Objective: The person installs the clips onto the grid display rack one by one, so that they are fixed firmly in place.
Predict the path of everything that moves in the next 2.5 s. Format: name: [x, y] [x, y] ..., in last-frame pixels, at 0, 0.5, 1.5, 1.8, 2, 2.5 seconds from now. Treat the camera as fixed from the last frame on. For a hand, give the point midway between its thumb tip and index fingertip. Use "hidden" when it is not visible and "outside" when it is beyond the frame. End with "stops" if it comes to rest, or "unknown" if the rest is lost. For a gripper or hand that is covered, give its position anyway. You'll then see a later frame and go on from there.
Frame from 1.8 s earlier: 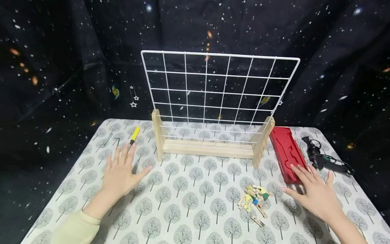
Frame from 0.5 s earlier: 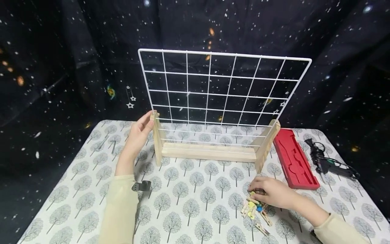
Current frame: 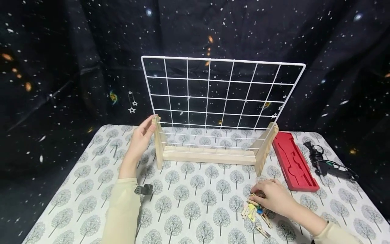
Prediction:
yellow heart wooden clip: hidden [253, 198] [160, 65] [148, 47] [145, 48] [143, 54]
right hand: [246, 193] [247, 194] [162, 58] [144, 42] [141, 42] [141, 49]

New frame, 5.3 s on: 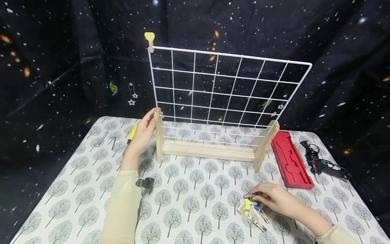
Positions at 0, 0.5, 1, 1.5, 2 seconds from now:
green heart wooden clip: hidden [246, 197] [242, 187] [196, 115] [160, 49]
right hand: [249, 194] [241, 196] [237, 185] [194, 118] [156, 46]

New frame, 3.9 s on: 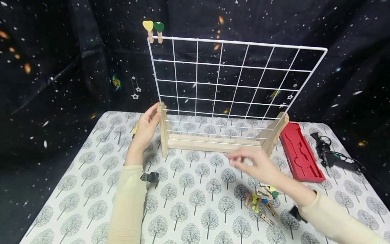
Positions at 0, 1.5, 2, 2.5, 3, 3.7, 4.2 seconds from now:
pink heart wooden clip: [247, 199] [247, 198] [244, 202] [239, 194] [230, 125] [175, 19] [173, 32]
right hand: [227, 159] [243, 196] [240, 204] [234, 193] [225, 124] [174, 23] [170, 33]

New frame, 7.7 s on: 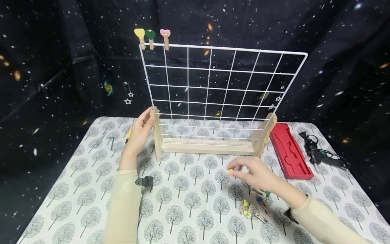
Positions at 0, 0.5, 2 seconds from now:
pale yellow heart wooden clip: [231, 172] [184, 76] [177, 40]
right hand: [225, 171] [181, 79] [174, 38]

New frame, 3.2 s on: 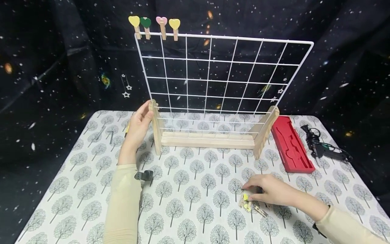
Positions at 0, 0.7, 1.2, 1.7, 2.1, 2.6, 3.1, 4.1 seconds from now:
yellow heart wooden clip: [245, 198] [242, 198] [242, 196] [244, 195] [240, 195] [240, 195] [233, 147] [191, 25]
right hand: [241, 191] [236, 195] [240, 193] [240, 193] [232, 196] [233, 196] [229, 148] [186, 24]

